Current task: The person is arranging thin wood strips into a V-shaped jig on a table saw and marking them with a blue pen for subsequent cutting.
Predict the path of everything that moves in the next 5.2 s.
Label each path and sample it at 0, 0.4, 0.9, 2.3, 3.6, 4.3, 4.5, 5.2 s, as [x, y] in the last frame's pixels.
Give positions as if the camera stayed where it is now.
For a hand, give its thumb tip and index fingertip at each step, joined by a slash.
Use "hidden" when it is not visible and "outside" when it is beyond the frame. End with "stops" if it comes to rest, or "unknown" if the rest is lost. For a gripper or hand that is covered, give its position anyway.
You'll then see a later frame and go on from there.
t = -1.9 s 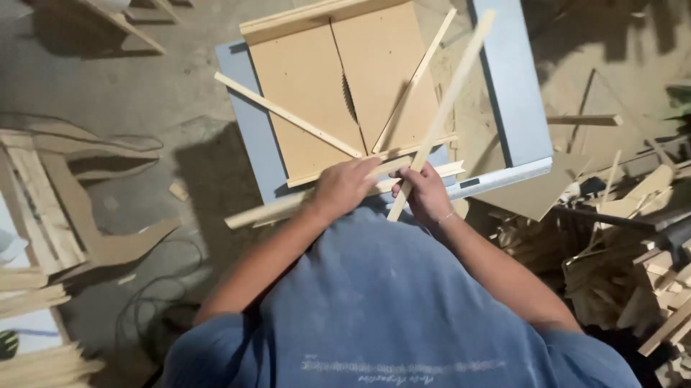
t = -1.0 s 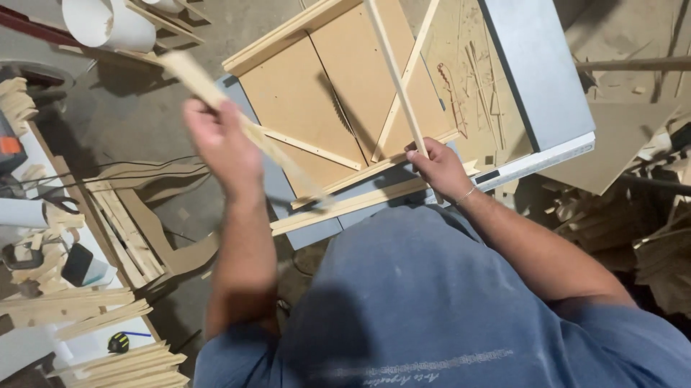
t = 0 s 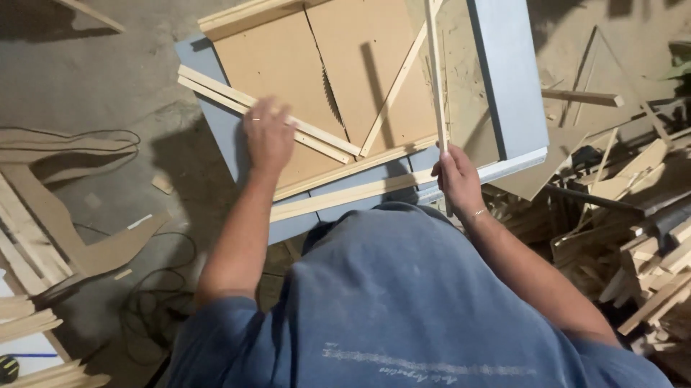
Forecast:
short thin wood strip: [270, 111] [267, 111] [265, 114] [267, 114] [268, 132] stops
thin wood strip: [437, 81] [397, 65] [360, 60] [395, 56] stops
saw sled with V-shaped jig: [326, 88] [326, 88] [326, 88] [326, 88] [334, 92] [335, 79] [335, 67] [325, 64]
left hand: [294, 122]/[289, 107] [319, 142]/[318, 132] [360, 134]/[355, 117] [338, 124]/[346, 127] [343, 215]/[343, 217] [365, 185]/[363, 185] [336, 161]/[336, 161] [303, 172]/[310, 163]
right hand: [447, 152]/[436, 147] [432, 141]/[443, 123] [413, 140]/[410, 114] [374, 104]/[365, 100] [388, 167]/[383, 146] [395, 150]/[395, 134] [403, 131]/[405, 117] [397, 126]/[402, 111]

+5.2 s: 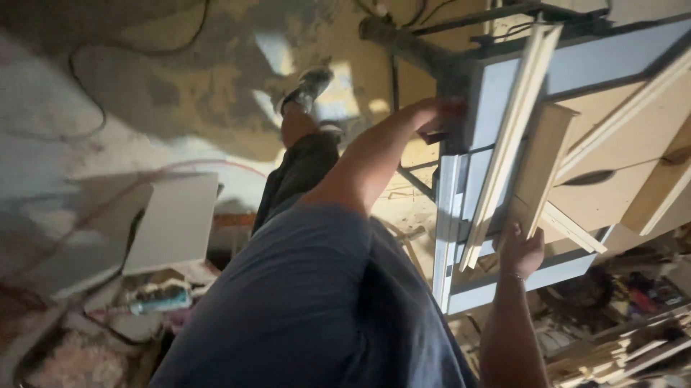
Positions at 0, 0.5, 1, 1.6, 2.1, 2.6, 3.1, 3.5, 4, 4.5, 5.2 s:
short thin wood strip: [637, 116] [637, 116] [606, 115] [611, 112] [631, 120] [628, 117] [652, 114] [660, 109] [644, 110] [611, 110] [583, 85]
thin wood strip: [574, 226] [574, 226] [574, 226] [574, 226] [574, 226] [573, 230] [599, 224] [627, 223] [626, 247] [618, 255] [618, 255]
saw sled with V-shaped jig: [605, 175] [600, 173] [609, 186] [612, 187] [618, 190] [607, 182] [624, 178] [635, 175] [621, 181] [606, 190] [606, 190]
left hand: [464, 104]/[467, 112] [436, 46]/[442, 38] [543, 166]/[560, 169] [546, 170]/[559, 170] [544, 196]/[558, 176] [531, 180]/[558, 180] [562, 173]/[584, 173] [570, 164]/[595, 163] [535, 179]/[563, 175] [572, 151]/[571, 158] [552, 145]/[552, 144]
right hand: [515, 226]/[527, 231] [500, 226]/[517, 220] [523, 235]/[526, 227] [540, 235]/[546, 231] [535, 233]/[544, 225] [498, 224]/[531, 209] [524, 219]/[557, 201] [548, 215]/[578, 199] [516, 223]/[545, 206] [539, 223]/[537, 219] [521, 197]/[514, 200]

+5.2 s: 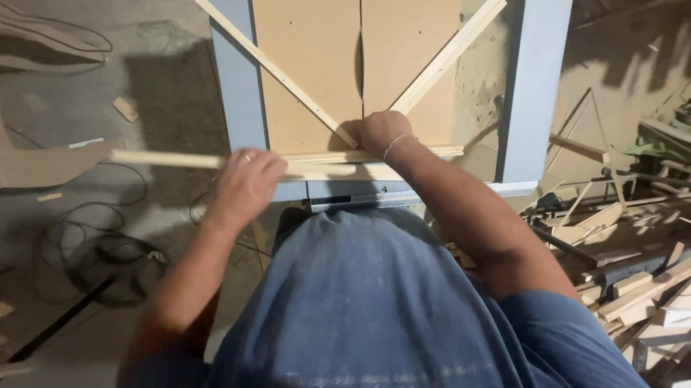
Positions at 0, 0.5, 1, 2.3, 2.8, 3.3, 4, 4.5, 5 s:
short thin wood strip: [232, 163] [283, 188] [299, 180] stops
thin wood strip: [445, 56] [445, 56] [445, 56] [441, 54] [441, 52] [440, 53] [435, 65] [427, 54] [422, 36]
saw sled with V-shaped jig: [362, 59] [362, 59] [362, 59] [362, 59] [365, 59] [363, 59] [363, 62] [363, 50] [363, 30]
left hand: [281, 173]/[281, 171] [325, 198]/[323, 199] [338, 183]/[334, 184] [325, 184]/[324, 182] [317, 153]/[305, 135] [370, 171]/[373, 141] [322, 166]/[312, 152] [317, 144]/[306, 134] [320, 117]/[304, 111]
right hand: [365, 139]/[371, 139] [370, 136]/[375, 135] [465, 109]/[468, 90] [392, 160]/[401, 121] [396, 160]/[385, 121] [393, 159]/[385, 125] [393, 160]/[386, 128] [386, 142]/[386, 106] [395, 115]/[388, 83]

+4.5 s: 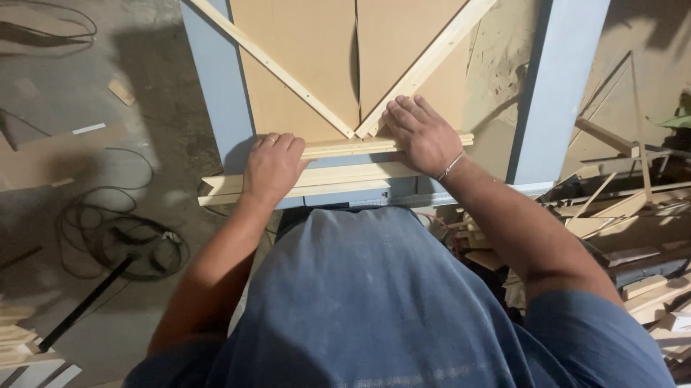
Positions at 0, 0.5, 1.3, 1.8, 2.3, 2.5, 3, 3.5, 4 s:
thin wood strip: [430, 59] [426, 33] [430, 9] [439, 62] [435, 70] stops
saw sled with V-shaped jig: [357, 54] [357, 28] [357, 8] [355, 58] [362, 54] stops
left hand: [310, 158]/[297, 149] [312, 131]/[294, 126] [315, 119]/[290, 112] [309, 199]/[309, 189] [324, 213]/[319, 229] [321, 201]/[315, 195] [318, 192]/[307, 184] [319, 159]/[308, 150] [319, 230]/[319, 225]
right hand: [384, 154]/[384, 116] [394, 122]/[386, 89] [387, 110]/[382, 71] [381, 179]/[380, 137] [335, 170]/[339, 154] [320, 169]/[331, 150] [358, 161]/[360, 147] [376, 140]/[382, 135] [428, 217]/[427, 207]

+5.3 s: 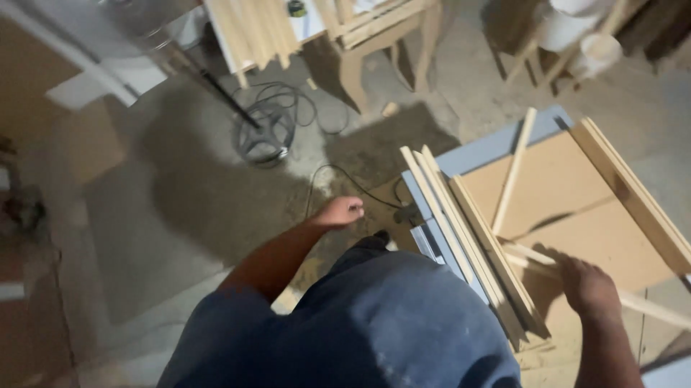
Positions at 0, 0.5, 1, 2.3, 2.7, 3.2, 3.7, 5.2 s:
thin wood strip: [605, 289] [572, 239] [450, 161] [419, 197] [434, 232] [454, 234] [529, 221] [513, 259]
mitered thin wood strip: [229, 38] [229, 38] [212, 11] [230, 34] [365, 19] [502, 145] [534, 153] [492, 90]
left hand: [363, 211]/[363, 207] [267, 98]/[266, 100] [240, 55]/[236, 55] [223, 11]/[220, 15] [350, 86]/[347, 69] [416, 160]/[416, 153] [473, 126]/[474, 176] [425, 145]/[420, 136]
right hand: [561, 265]/[551, 252] [560, 248]/[561, 251] [439, 163]/[447, 167] [412, 158]/[420, 169] [407, 199]/[420, 195] [440, 208]/[457, 199] [495, 196]/[490, 189] [498, 212]/[499, 221]

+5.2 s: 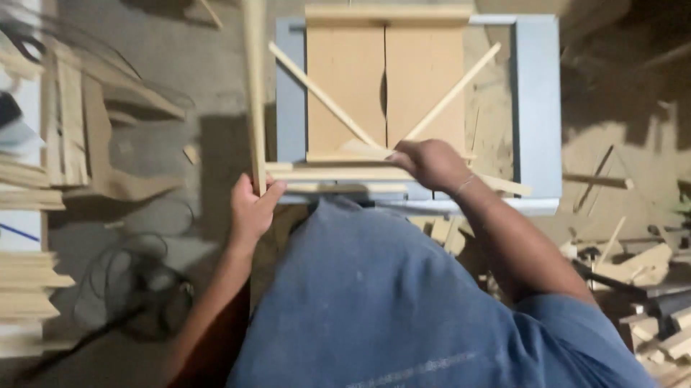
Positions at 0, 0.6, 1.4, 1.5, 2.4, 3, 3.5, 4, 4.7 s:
thin wood strip: [437, 167] [440, 175] [454, 163] [448, 186] [371, 188] [364, 192] [363, 186] [352, 190] [354, 194]
mitered thin wood strip: [256, 92] [353, 145] [358, 115] [354, 114] [337, 161] [362, 185] [360, 183] [351, 187] [352, 191]
left hand: [283, 184]/[269, 183] [327, 193]/[316, 199] [343, 178]/[341, 172] [346, 178]/[344, 172] [292, 184]/[287, 179] [320, 200]/[320, 190] [296, 201]/[288, 189] [294, 198]/[289, 193] [297, 201]/[292, 198]
right hand: [390, 158]/[395, 157] [414, 174]/[416, 168] [419, 160]/[418, 148] [411, 189]/[411, 178] [362, 190]/[360, 183] [368, 201]/[357, 179] [384, 190]/[376, 180] [374, 192]/[366, 186] [376, 194]/[369, 189]

